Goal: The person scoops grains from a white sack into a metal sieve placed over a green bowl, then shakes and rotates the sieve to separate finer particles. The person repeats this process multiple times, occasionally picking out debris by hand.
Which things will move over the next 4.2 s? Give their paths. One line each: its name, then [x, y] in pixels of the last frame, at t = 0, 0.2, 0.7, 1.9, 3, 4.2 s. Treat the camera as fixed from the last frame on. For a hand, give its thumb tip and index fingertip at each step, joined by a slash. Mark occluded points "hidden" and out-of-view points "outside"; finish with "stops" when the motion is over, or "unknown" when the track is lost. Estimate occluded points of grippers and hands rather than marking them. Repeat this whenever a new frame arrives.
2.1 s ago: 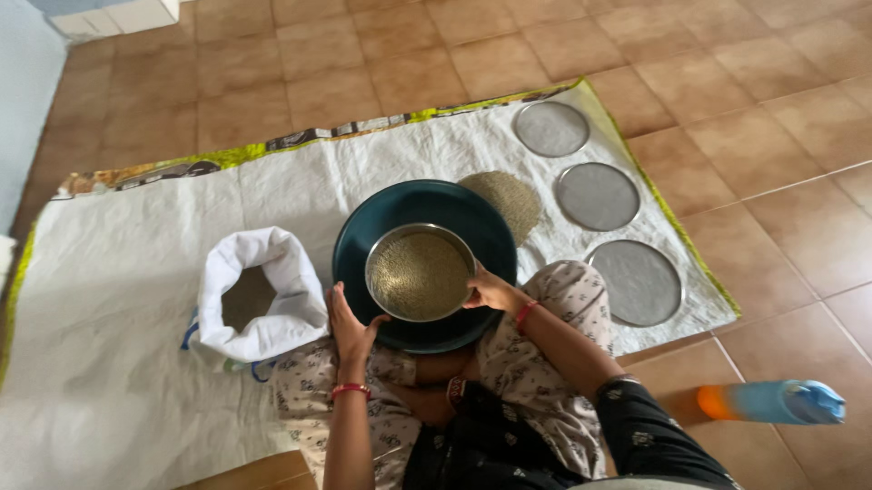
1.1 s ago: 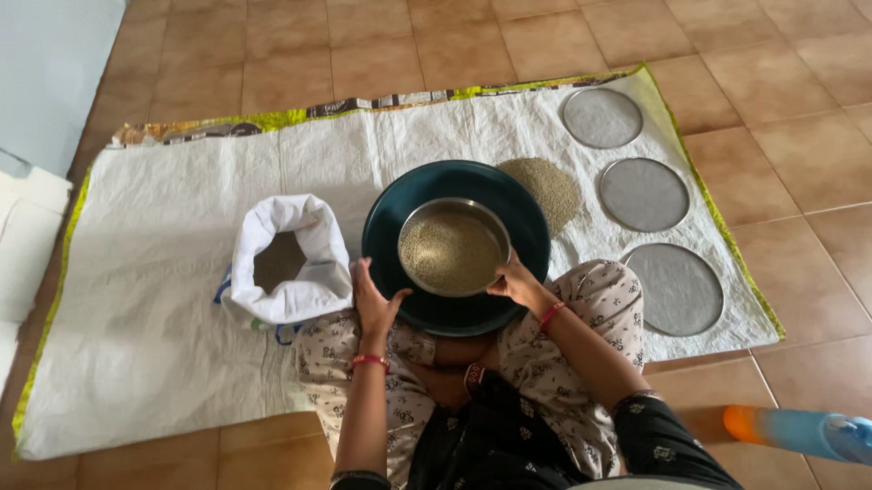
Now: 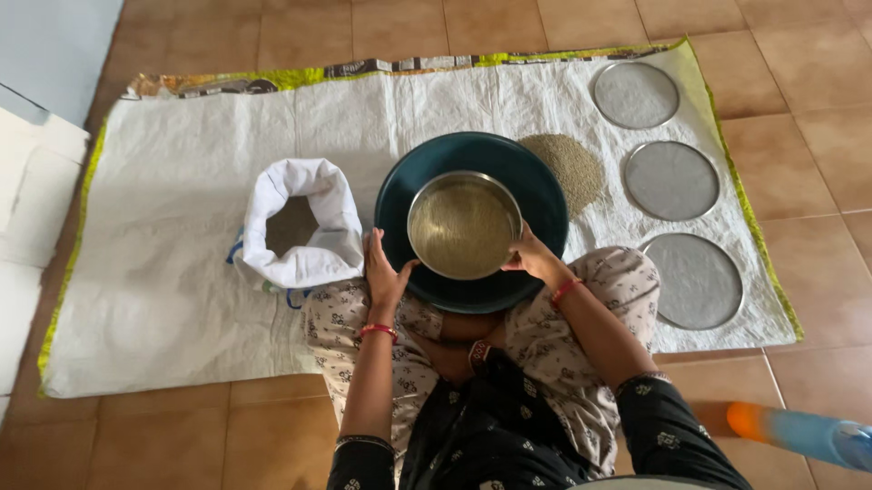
round metal sieve with grains: [465, 226] [479, 206] [454, 225] [452, 211] [480, 198] [453, 209]
left hand: [419, 259]/[370, 227] [420, 261]/[376, 231] [387, 209]/[406, 208] [382, 207]/[400, 201] [403, 205]/[425, 202] [384, 209]/[408, 207]
right hand: [506, 249]/[515, 213] [509, 238]/[526, 210] [499, 237]/[512, 206] [515, 193]/[505, 188] [536, 178]/[534, 170] [522, 197]/[504, 195]

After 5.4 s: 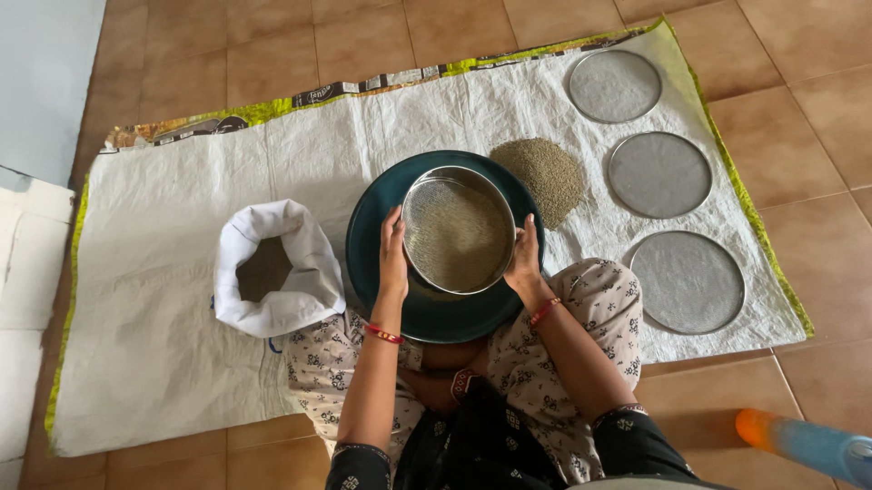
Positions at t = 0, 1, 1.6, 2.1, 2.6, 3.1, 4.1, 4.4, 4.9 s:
round metal sieve with grains: [458, 230] [440, 236] [447, 234] [453, 235] [448, 250] [446, 259] stops
left hand: [398, 224]/[399, 208] [366, 253]/[386, 239] [379, 231]/[384, 215] [391, 229]/[393, 212] [402, 256]/[372, 242] [408, 299]/[403, 284] stops
right hand: [533, 217]/[497, 229] [523, 221]/[496, 218] [512, 218]/[487, 220] [520, 220]/[493, 222] [504, 226]/[496, 228] [491, 232]/[499, 216] [485, 247]/[486, 243] [486, 248]/[487, 242] [480, 241]/[486, 236]

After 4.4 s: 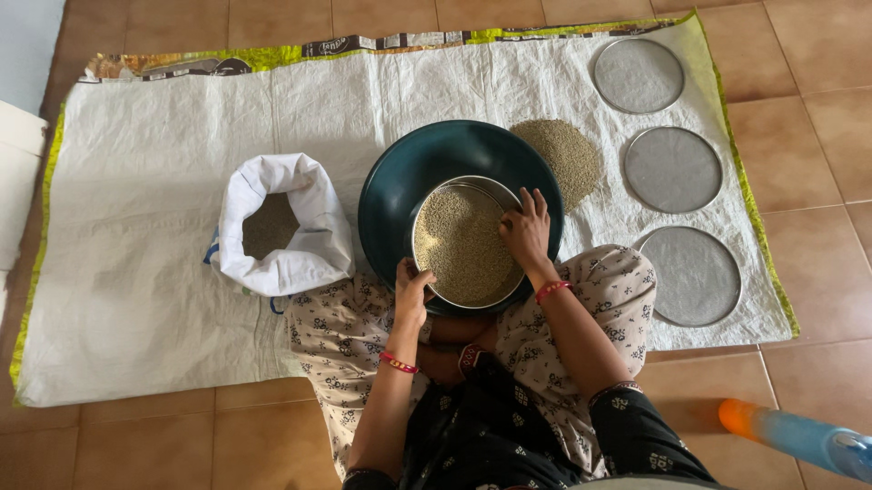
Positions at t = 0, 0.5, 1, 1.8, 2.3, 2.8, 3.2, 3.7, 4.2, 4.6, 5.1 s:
right hand: [504, 228]/[505, 223] [500, 220]/[506, 217] [512, 218]/[511, 212] [509, 230]/[510, 226] [523, 204]/[527, 198] [485, 234]/[481, 219] [490, 229]/[485, 224] [507, 215]/[499, 219] [552, 194]/[547, 190] [558, 193]/[553, 187] [549, 200]/[550, 194]

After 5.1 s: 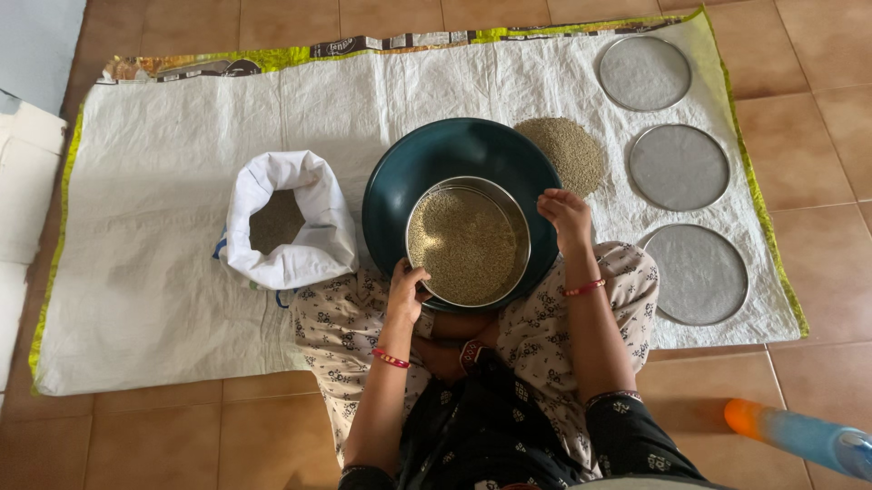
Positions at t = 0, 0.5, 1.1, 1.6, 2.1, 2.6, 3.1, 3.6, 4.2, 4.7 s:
left hand: [425, 271]/[416, 258] [424, 270]/[416, 258] [429, 274]/[422, 254] [428, 273]/[426, 257] [421, 250]/[425, 238] [418, 249]/[414, 241] [419, 258]/[410, 245] [418, 267]/[414, 245] stops
right hand: [546, 199]/[548, 193] [547, 201]/[549, 195] [498, 225]/[491, 210] [473, 285]/[455, 266] [463, 281]/[449, 279] [439, 239]/[415, 228] [449, 252]/[442, 242] [459, 218]/[454, 191] [437, 216]/[428, 195] [461, 288]/[446, 284]

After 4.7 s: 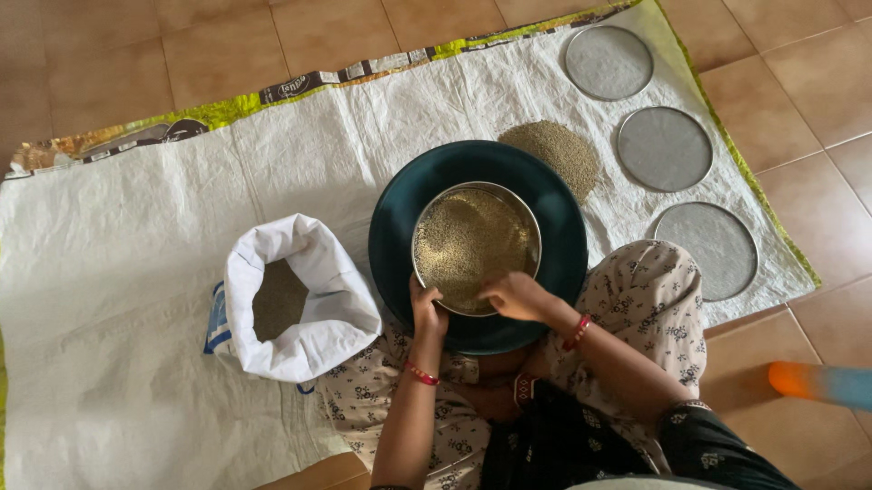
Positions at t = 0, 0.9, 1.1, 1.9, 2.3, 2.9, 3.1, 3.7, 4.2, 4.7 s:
left hand: [435, 291]/[424, 265] [438, 295]/[421, 263] [436, 294]/[420, 260] [421, 285]/[409, 248] stops
right hand: [494, 301]/[475, 300] [536, 246]/[531, 227] [515, 269]/[525, 240] [525, 259]/[521, 225] [523, 259]/[521, 223] [525, 261]/[522, 224] [526, 263]/[522, 228] [522, 275]/[515, 251] stops

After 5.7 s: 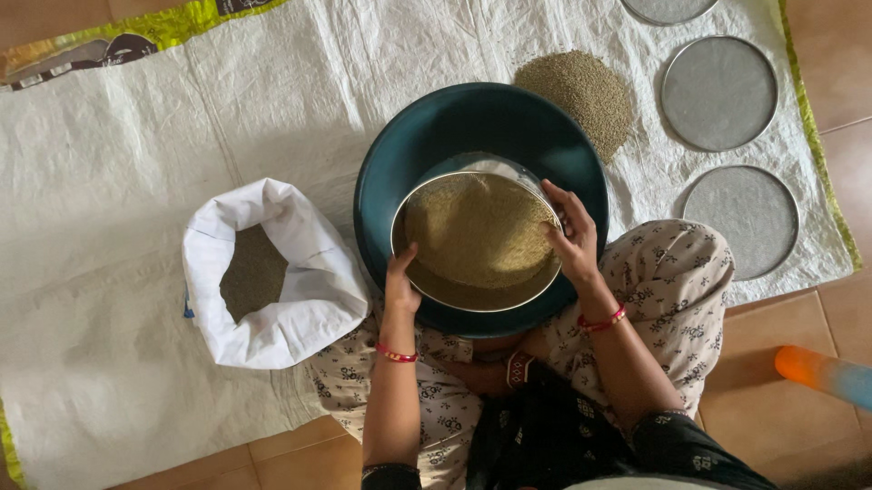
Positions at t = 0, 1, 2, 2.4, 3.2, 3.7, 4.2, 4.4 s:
round metal sieve with grains: [478, 235] [480, 227] [481, 227] [481, 226] [464, 226] [450, 235] stops
left hand: [413, 247]/[415, 234] [412, 259]/[412, 227] [412, 261]/[411, 224] [412, 261]/[411, 224] [383, 265]/[392, 229] [366, 264]/[391, 237] [359, 268]/[390, 242] [359, 268]/[391, 244]
right hand: [540, 224]/[547, 184] [558, 193]/[533, 196] [557, 194]/[532, 200] [558, 194]/[536, 198] [532, 209]/[519, 201] [510, 256]/[494, 255] [498, 271]/[484, 279] [499, 270]/[487, 285]

